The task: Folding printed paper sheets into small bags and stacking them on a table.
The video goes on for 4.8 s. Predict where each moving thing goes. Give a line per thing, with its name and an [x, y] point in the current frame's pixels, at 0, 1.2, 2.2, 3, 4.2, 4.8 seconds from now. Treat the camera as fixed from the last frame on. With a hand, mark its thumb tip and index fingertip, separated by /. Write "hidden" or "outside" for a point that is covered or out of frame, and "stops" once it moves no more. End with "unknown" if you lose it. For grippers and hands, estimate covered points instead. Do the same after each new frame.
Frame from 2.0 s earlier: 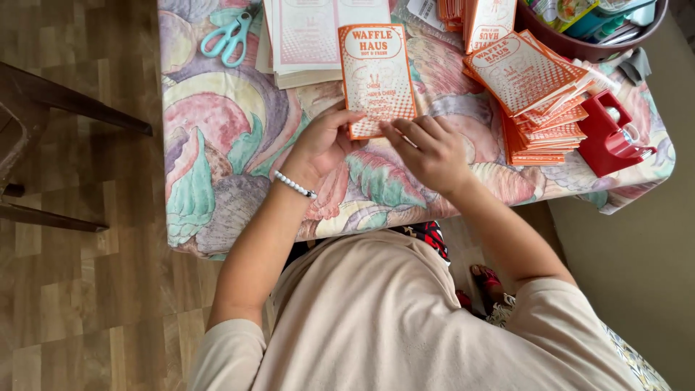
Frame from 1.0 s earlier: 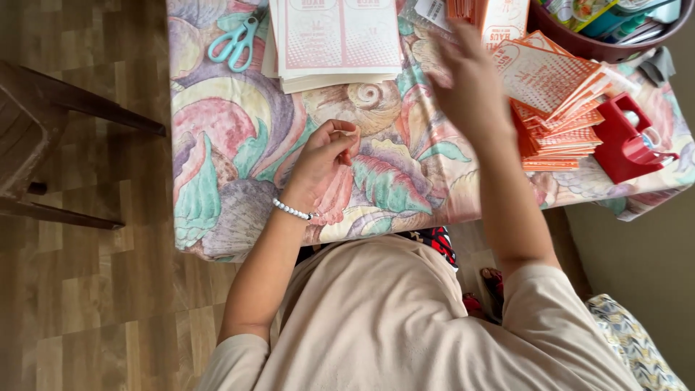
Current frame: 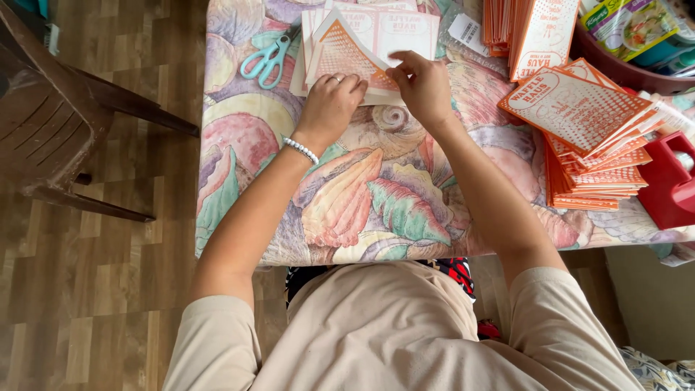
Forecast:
printed Waffle Haus paper sheet: [375, 43] [392, 44] [382, 57] [385, 159] [388, 182] [365, 184]
left hand: [359, 91]/[364, 83] [376, 86]/[364, 94] [365, 119]/[342, 93] [331, 155]/[326, 133] [326, 166]/[335, 164] [317, 189]/[226, 133]
right hand: [391, 68]/[391, 57] [386, 79]/[387, 65] [374, 111]/[368, 125] [427, 152]/[446, 144] [422, 170]/[515, 147] [423, 153]/[438, 148]

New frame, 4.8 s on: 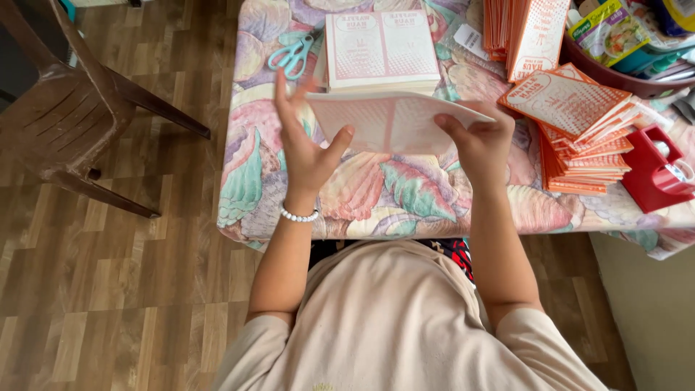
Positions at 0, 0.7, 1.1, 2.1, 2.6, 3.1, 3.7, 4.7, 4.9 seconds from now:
printed Waffle Haus paper sheet: [393, 122] [403, 126] [401, 127] [399, 137] [413, 178] [403, 180] stops
left hand: [352, 124]/[280, 71] [348, 127]/[349, 126] [345, 131]/[351, 132] [345, 141]/[351, 141] [356, 142]/[363, 135] [350, 142]/[354, 141] [355, 141]/[360, 142] [349, 136]/[351, 142] [351, 140]/[355, 144]
right hand: [437, 116]/[450, 112] [445, 140]/[457, 135] [442, 128]/[500, 86] [442, 100]/[443, 104] [439, 126]/[438, 127] [415, 133]/[412, 130] [422, 139]/[431, 147] [415, 143]/[383, 138] [414, 143]/[383, 138]

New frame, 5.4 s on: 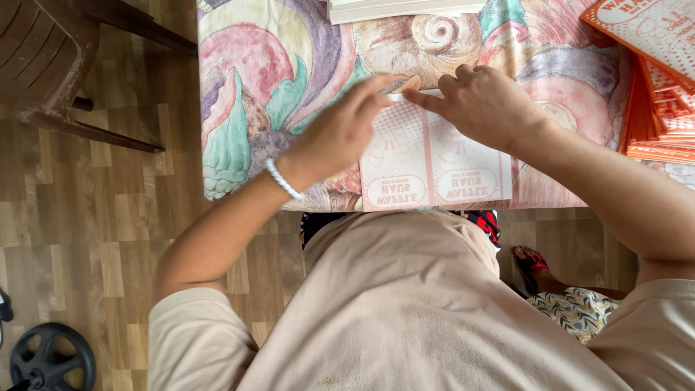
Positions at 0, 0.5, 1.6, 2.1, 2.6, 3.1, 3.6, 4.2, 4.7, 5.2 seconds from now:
printed Waffle Haus paper sheet: [431, 150] [432, 148] [430, 147] [430, 148] [431, 147] [431, 149] [435, 146] [473, 134] [447, 90] [448, 159]
left hand: [369, 111]/[390, 91] [386, 123]/[411, 92] [407, 117]/[438, 87] [412, 111]/[440, 86] [406, 121]/[450, 80] [418, 119]/[448, 86] [423, 108]/[447, 86] [468, 97]/[465, 82] [375, 95]/[386, 69] [367, 137]/[361, 171]
right hand: [452, 101]/[408, 92] [458, 99]/[436, 86] [494, 91]/[480, 90] [486, 98]/[458, 88] [502, 91]/[490, 90] [490, 98]/[463, 90] [549, 83]/[527, 77] [581, 150]/[670, 109] [491, 105]/[569, 50] [542, 134]/[616, 53]

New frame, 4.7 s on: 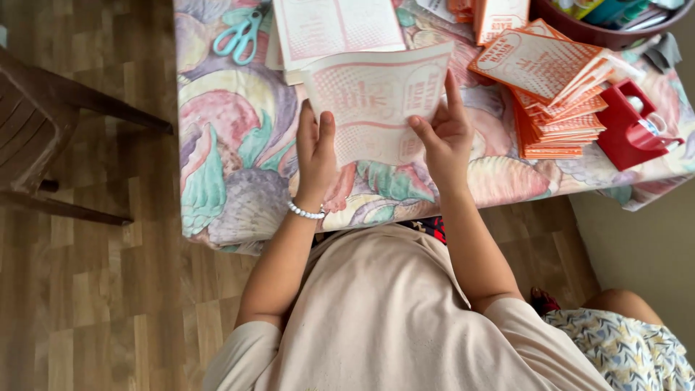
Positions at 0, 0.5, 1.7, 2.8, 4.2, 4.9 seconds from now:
printed Waffle Haus paper sheet: [378, 106] [385, 150] [364, 168] stops
left hand: [325, 110]/[331, 94] [323, 141]/[323, 170] [310, 150]/[308, 125] [304, 134]/[303, 120] [311, 147]/[325, 112] [314, 137]/[326, 110]
right hand: [414, 118]/[454, 75] [443, 122]/[474, 66] [319, 120]/[314, 118] [324, 125]/[316, 132] [370, 115]/[371, 117] [369, 120]/[342, 116]

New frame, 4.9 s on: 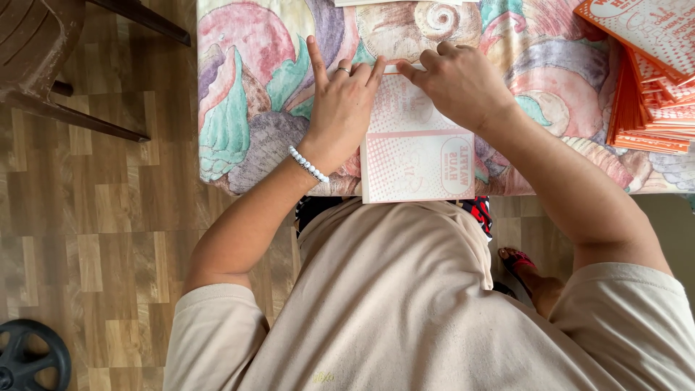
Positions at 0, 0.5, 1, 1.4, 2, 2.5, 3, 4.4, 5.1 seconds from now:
printed Waffle Haus paper sheet: [418, 133] [417, 131] [418, 132] [416, 131] [418, 132] [431, 134] [453, 107] [436, 178] [446, 173]
left hand: [362, 88]/[383, 55] [379, 87]/[377, 97] [379, 85]/[400, 63] [375, 81]/[398, 62] [380, 80]/[380, 66] [404, 91]/[408, 54] [372, 116]/[382, 93] [418, 137]/[427, 81] [407, 161]/[408, 128]
right hand: [434, 74]/[400, 63] [431, 72]/[408, 62] [456, 74]/[428, 62] [466, 62]/[429, 61] [502, 92]/[515, 55] [468, 103]/[546, 47] [482, 106]/[508, 78] [433, 166]/[446, 73] [481, 138]/[500, 98]

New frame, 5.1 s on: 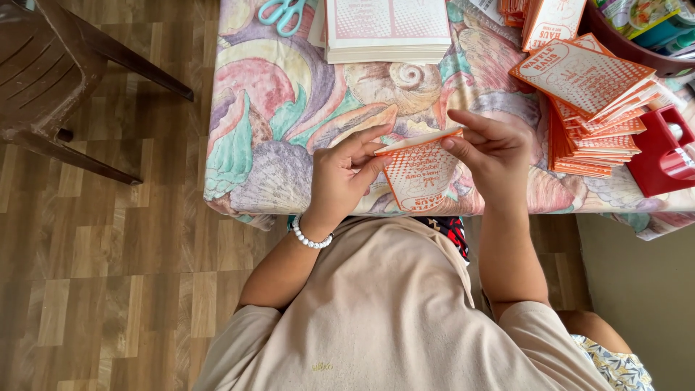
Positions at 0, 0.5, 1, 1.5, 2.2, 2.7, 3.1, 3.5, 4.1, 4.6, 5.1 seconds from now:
printed Waffle Haus paper sheet: [419, 168] [394, 156] [392, 165] [394, 180] [398, 126] stops
left hand: [388, 156]/[387, 127] [370, 131]/[357, 81] [381, 139]/[346, 70] [382, 152]/[385, 127] [357, 112]/[364, 100] [350, 139]/[346, 127] [366, 162]/[371, 129] [369, 165]/[368, 125] [367, 162]/[363, 120] [367, 157]/[352, 117] [369, 165]/[351, 104]
right hand: [445, 143]/[456, 112] [430, 156]/[426, 155] [408, 195]/[430, 186] [433, 162]/[443, 140] [365, 133]/[380, 107] [387, 153]/[387, 154] [397, 157]/[393, 157] [397, 155]/[397, 158] [374, 131]/[369, 111] stops

